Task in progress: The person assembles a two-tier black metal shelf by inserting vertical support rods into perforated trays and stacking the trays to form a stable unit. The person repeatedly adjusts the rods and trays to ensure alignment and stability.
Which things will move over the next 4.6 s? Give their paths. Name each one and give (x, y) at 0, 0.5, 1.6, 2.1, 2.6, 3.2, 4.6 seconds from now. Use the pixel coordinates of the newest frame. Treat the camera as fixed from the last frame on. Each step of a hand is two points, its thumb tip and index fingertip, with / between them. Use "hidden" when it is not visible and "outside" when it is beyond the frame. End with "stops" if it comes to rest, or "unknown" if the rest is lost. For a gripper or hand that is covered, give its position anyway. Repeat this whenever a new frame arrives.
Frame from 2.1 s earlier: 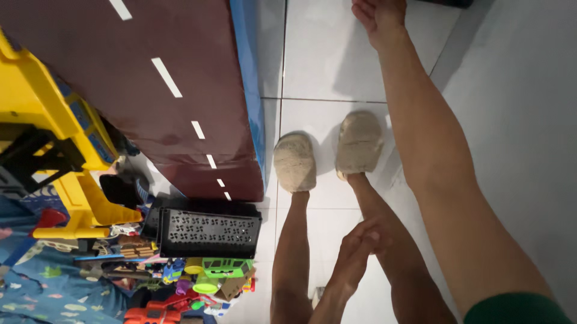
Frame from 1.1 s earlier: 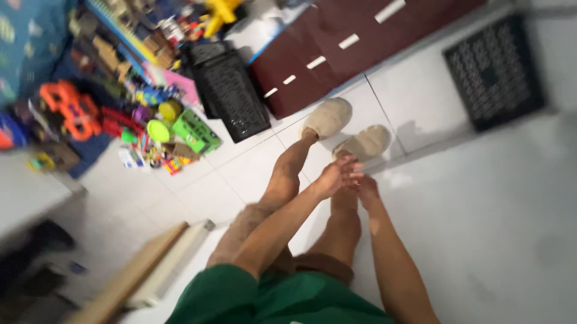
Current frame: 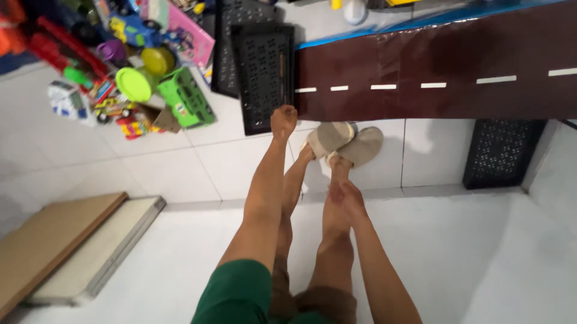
black perforated tray with upright rod: (503, 154) (503, 154) (503, 154) (503, 154) (503, 154) (503, 154) (491, 188)
dark metal support rod: (282, 70) (290, 68) outside outside outside outside outside
left hand: (295, 105)/(293, 104) (294, 82)/(289, 80) outside outside outside (511, 247)/(527, 235) (531, 223)/(531, 218)
right hand: (343, 182)/(334, 182) (373, 183)/(370, 181) outside outside outside outside outside

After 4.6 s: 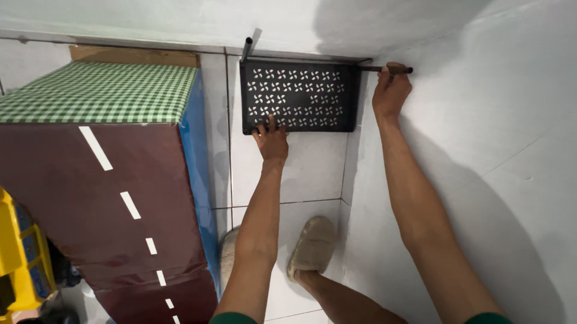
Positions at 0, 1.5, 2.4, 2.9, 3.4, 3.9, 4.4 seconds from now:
black perforated tray with upright rod: (300, 97) (308, 83) (299, 72) (307, 65) (310, 80) (313, 86) (317, 96)
dark metal support rod: (386, 69) (404, 15) (401, 20) (399, 15) (388, 22) (387, 21) (391, 24)
left hand: (285, 133)/(283, 130) (318, 106)/(311, 62) (310, 104)/(305, 56) (306, 116)/(311, 88) (320, 118)/(313, 114) (321, 124)/(312, 122) (321, 127)/(314, 112)
right hand: (386, 68)/(385, 67) outside/(407, 17) (410, 1)/(404, 18) outside/(401, 8) (393, 0)/outside (387, 16)/(386, 5) (389, 6)/(382, 26)

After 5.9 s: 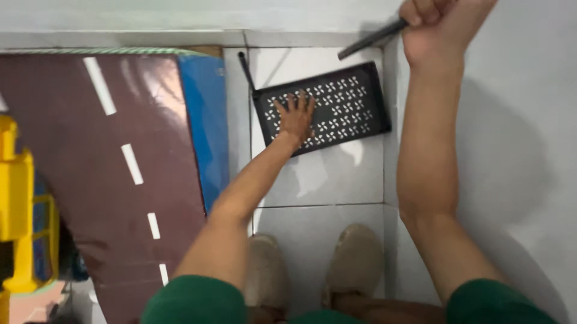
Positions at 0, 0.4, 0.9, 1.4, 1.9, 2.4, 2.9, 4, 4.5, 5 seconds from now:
black perforated tray with upright rod: (323, 109) (333, 106) (324, 95) (334, 90) (328, 81) (328, 83) (334, 83) (255, 102) (246, 114) (293, 163)
dark metal support rod: (401, 25) (383, 39) (352, 68) (295, 109) (283, 105) (278, 109) (282, 129) (358, 44) (430, 60) (433, 136)
left hand: (315, 135)/(312, 96) (282, 158)/(267, 144) (279, 140)/(271, 131) (280, 141)/(272, 127) (282, 133)/(272, 124) (282, 132)/(271, 124) (281, 136)/(271, 126) (283, 119)/(224, 100) (278, 168)/(194, 116) (270, 150)/(211, 102)
right hand: outside/(462, 7) outside/(432, 11) outside/(387, 21) (285, 96)/(300, 113) (268, 99)/(284, 114) (259, 111)/(279, 122) (262, 124)/(279, 137) outside/(371, 49) outside/(506, 49) outside/(522, 187)

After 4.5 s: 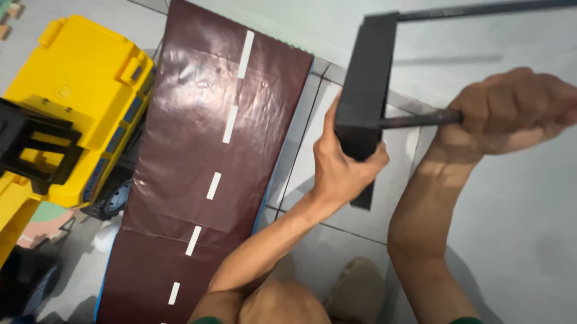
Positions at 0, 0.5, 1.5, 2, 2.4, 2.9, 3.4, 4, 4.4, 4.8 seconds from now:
black perforated tray with upright rod: (366, 103) (398, 142) (358, 119) (395, 144) (395, 144) (395, 144) (395, 144) (383, 140) (372, 139) (371, 134)
dark metal support rod: (491, 113) (526, 130) outside outside outside outside (399, 62) (353, 117) (344, 123) (353, 126)
left hand: (382, 144)/(341, 88) (398, 124)/(373, 81) (341, 87)/(338, 90) (475, 49)/(477, 32) (452, 60)/(455, 68) (267, 122)/(255, 118) (282, 148)/(282, 134) (320, 155)/(301, 139) (322, 155)/(305, 141) (322, 158)/(306, 144)
right hand: outside/(537, 120) outside/(561, 170) outside outside outside outside (442, 1)/(442, 41) (348, 103)/(350, 123) (336, 113)/(340, 133) (346, 118)/(349, 136)

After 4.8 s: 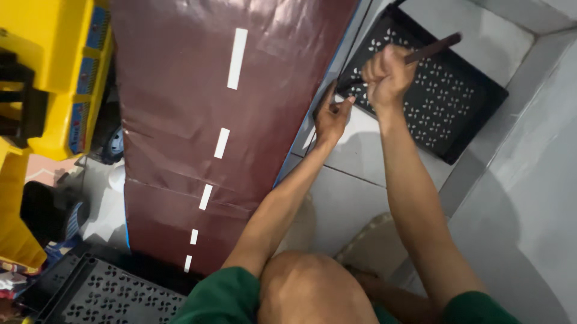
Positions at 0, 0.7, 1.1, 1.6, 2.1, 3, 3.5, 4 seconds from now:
black perforated tray with upright rod: (422, 86) (428, 77) (432, 105) (379, 213) (357, 237) hidden hidden hidden
dark metal support rod: (398, 62) (379, 99) (375, 81) (524, 75) (521, 95) outside outside outside
left hand: (352, 102)/(335, 82) (349, 110)/(341, 87) (359, 97)/(338, 80) (352, 83)/(377, 64) (357, 85)/(384, 87) (405, 116)/(351, 74) (432, 100)/(384, 63) (423, 103)/(373, 65)
right hand: (390, 51)/(390, 77) (357, 89)/(358, 101) (367, 72)/(368, 86) outside/(533, 90) outside/(540, 111) outside outside outside

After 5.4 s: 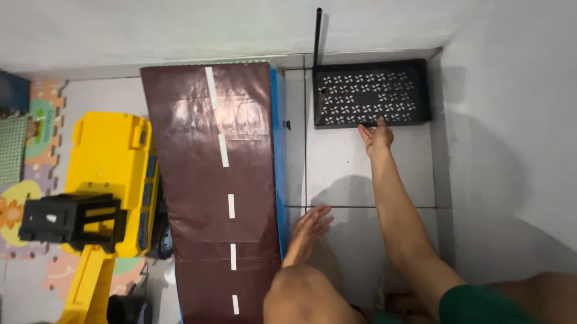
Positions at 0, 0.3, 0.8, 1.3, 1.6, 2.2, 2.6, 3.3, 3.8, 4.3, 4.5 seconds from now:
black perforated tray with upright rod: (371, 94) (314, 166) stops
left hand: (314, 211)/(321, 204) (284, 237)/(300, 228) outside outside outside outside outside unknown
right hand: (380, 119)/(375, 124) (372, 142)/(367, 142) (359, 301)/(357, 297) outside (286, 323)/outside outside outside unknown

